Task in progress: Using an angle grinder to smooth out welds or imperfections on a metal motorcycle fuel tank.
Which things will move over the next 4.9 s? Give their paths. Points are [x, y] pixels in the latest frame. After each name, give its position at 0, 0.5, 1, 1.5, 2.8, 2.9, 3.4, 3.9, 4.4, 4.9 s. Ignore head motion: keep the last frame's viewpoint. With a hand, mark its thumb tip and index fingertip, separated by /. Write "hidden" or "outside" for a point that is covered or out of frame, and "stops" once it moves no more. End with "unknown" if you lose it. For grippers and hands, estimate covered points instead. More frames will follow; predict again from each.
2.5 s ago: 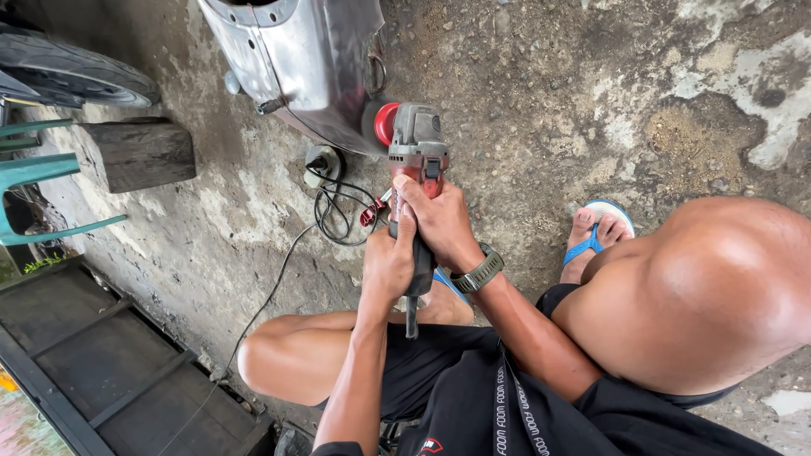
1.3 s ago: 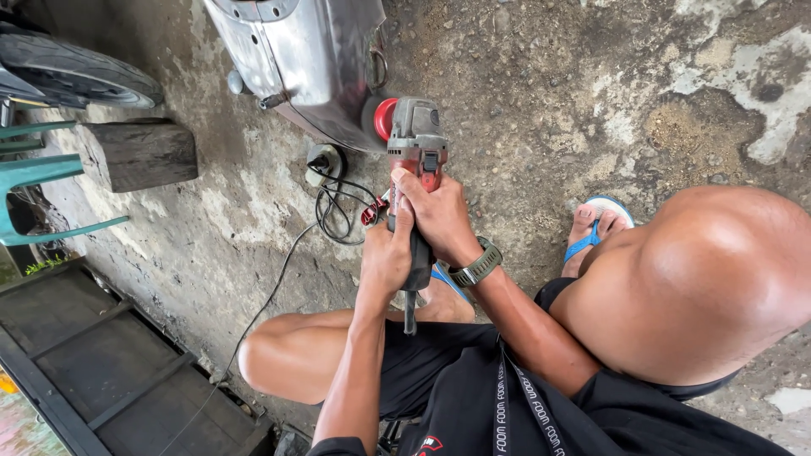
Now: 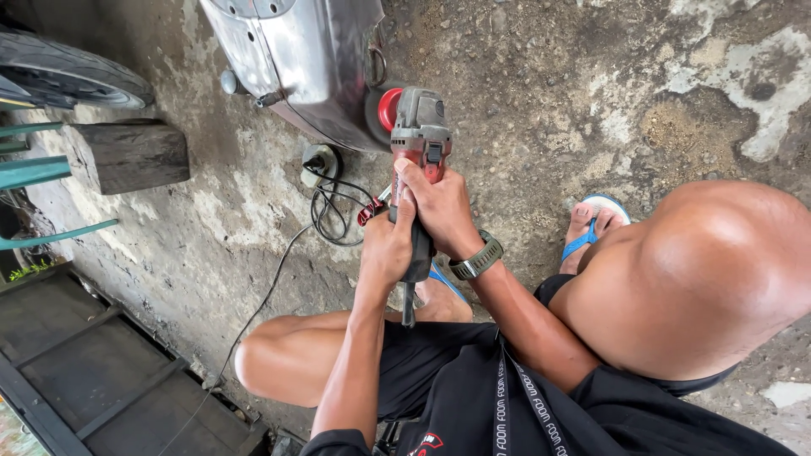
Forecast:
red and grey angle grinder: [419, 162] [422, 163] [422, 161] [422, 158] [439, 160] [441, 160] [446, 161] [461, 160] [449, 152] [447, 146]
left hand: [409, 195]/[414, 240] [413, 193]/[417, 240] [413, 195]/[418, 238] [412, 194]/[418, 238] [423, 191]/[433, 230] [425, 191]/[435, 228] [428, 192]/[451, 228] [442, 183]/[480, 217] [434, 182]/[482, 212] [433, 175]/[486, 208]
right hand: [394, 164]/[399, 187] [398, 164]/[402, 185] [395, 162]/[401, 185] [397, 161]/[404, 181] [405, 165]/[420, 177] [408, 165]/[423, 175] [410, 173]/[427, 172] [412, 172]/[430, 173] [410, 171]/[431, 167] [395, 168]/[416, 162]

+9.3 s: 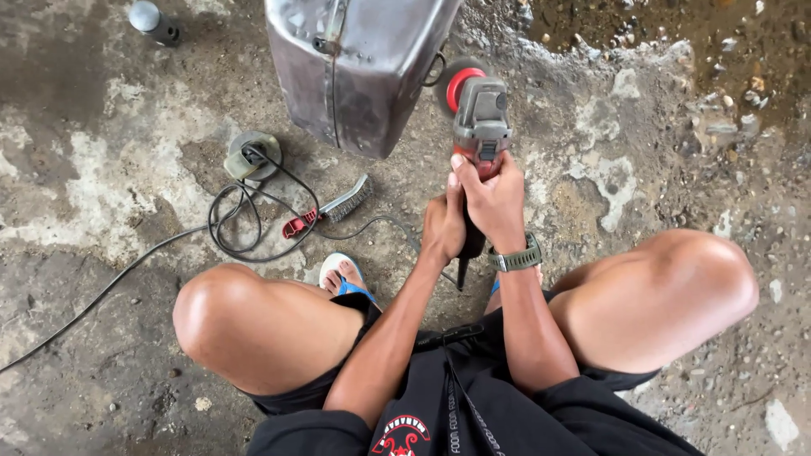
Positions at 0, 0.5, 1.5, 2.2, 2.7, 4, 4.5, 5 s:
red and grey angle grinder: [480, 153] [483, 150] [490, 150] [489, 150] [485, 144] [480, 139] [472, 140] [471, 138]
left hand: [451, 179]/[471, 217] [456, 174]/[473, 215] [464, 175]/[470, 215] [461, 170]/[465, 213] [458, 163]/[460, 197] [451, 155]/[454, 190] [444, 156]/[444, 191] [442, 155]/[443, 191]
right hand: [453, 158]/[468, 163] [456, 155]/[467, 158] [465, 148]/[470, 154] [467, 148]/[471, 151] [470, 150]/[480, 147] [464, 138]/[473, 140] [454, 136]/[464, 139] [454, 135]/[465, 135]

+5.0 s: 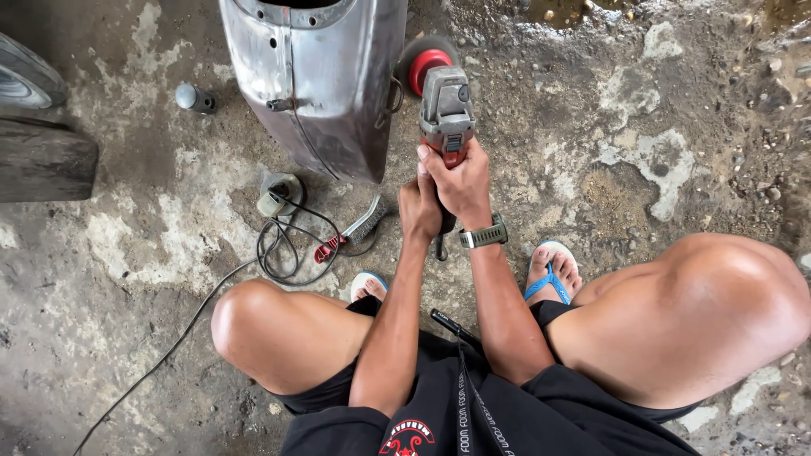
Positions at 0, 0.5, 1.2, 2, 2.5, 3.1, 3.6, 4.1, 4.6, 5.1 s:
red and grey angle grinder: [447, 144] [445, 144] [444, 142] [445, 139] [444, 136] [447, 135] [447, 132] [447, 130] stops
left hand: [422, 167]/[442, 198] [422, 166]/[443, 198] [421, 167]/[443, 199] [421, 161]/[449, 196] [420, 159]/[449, 195] [423, 158]/[452, 192] [423, 156]/[452, 190] [423, 155]/[453, 189] [425, 153]/[453, 188] [426, 152]/[454, 183]

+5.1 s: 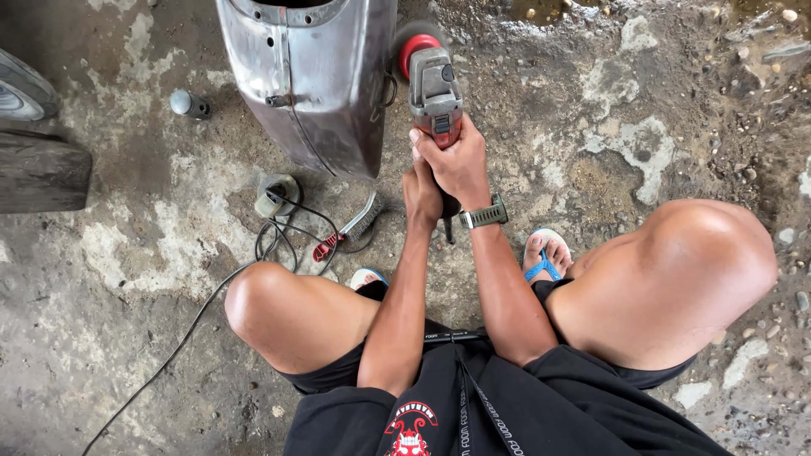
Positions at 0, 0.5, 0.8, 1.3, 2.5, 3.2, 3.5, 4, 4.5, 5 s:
left hand: [416, 151]/[445, 181] [418, 147]/[446, 181] [417, 148]/[447, 179] [423, 144]/[451, 174] [421, 144]/[454, 176] [420, 146]/[455, 176] [420, 146]/[455, 175] [420, 147]/[456, 175] stops

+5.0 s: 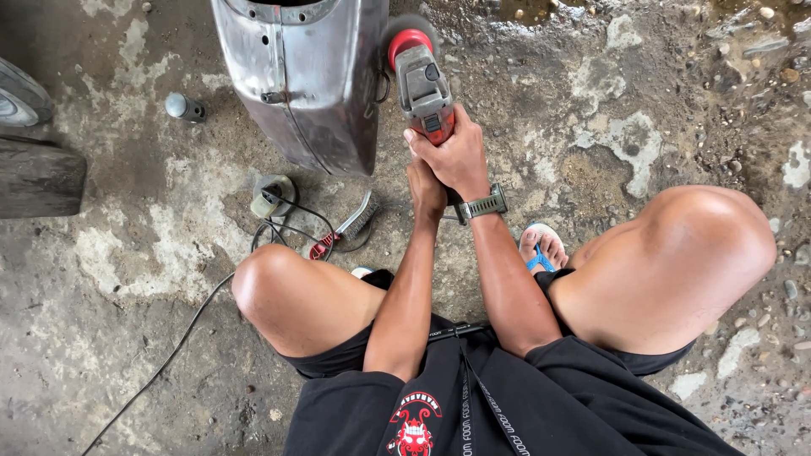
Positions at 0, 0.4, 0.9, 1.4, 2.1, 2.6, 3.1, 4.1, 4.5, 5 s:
red and grey angle grinder: [430, 123] [429, 123] [429, 123] [428, 123] [452, 126] [451, 113] [453, 113] [448, 110] stops
left hand: [417, 145]/[454, 172] [418, 144]/[456, 171] [419, 143]/[459, 169] [421, 141]/[461, 168] [432, 148]/[467, 181] [444, 135]/[478, 177] [448, 129]/[484, 178] [436, 130]/[480, 170] stops
right hand: [404, 135]/[432, 127] [403, 137]/[433, 128] [403, 135]/[435, 126] [403, 137]/[435, 126] [419, 132]/[438, 134] [419, 112]/[436, 132] [427, 113]/[443, 134] [427, 103]/[433, 129] stops

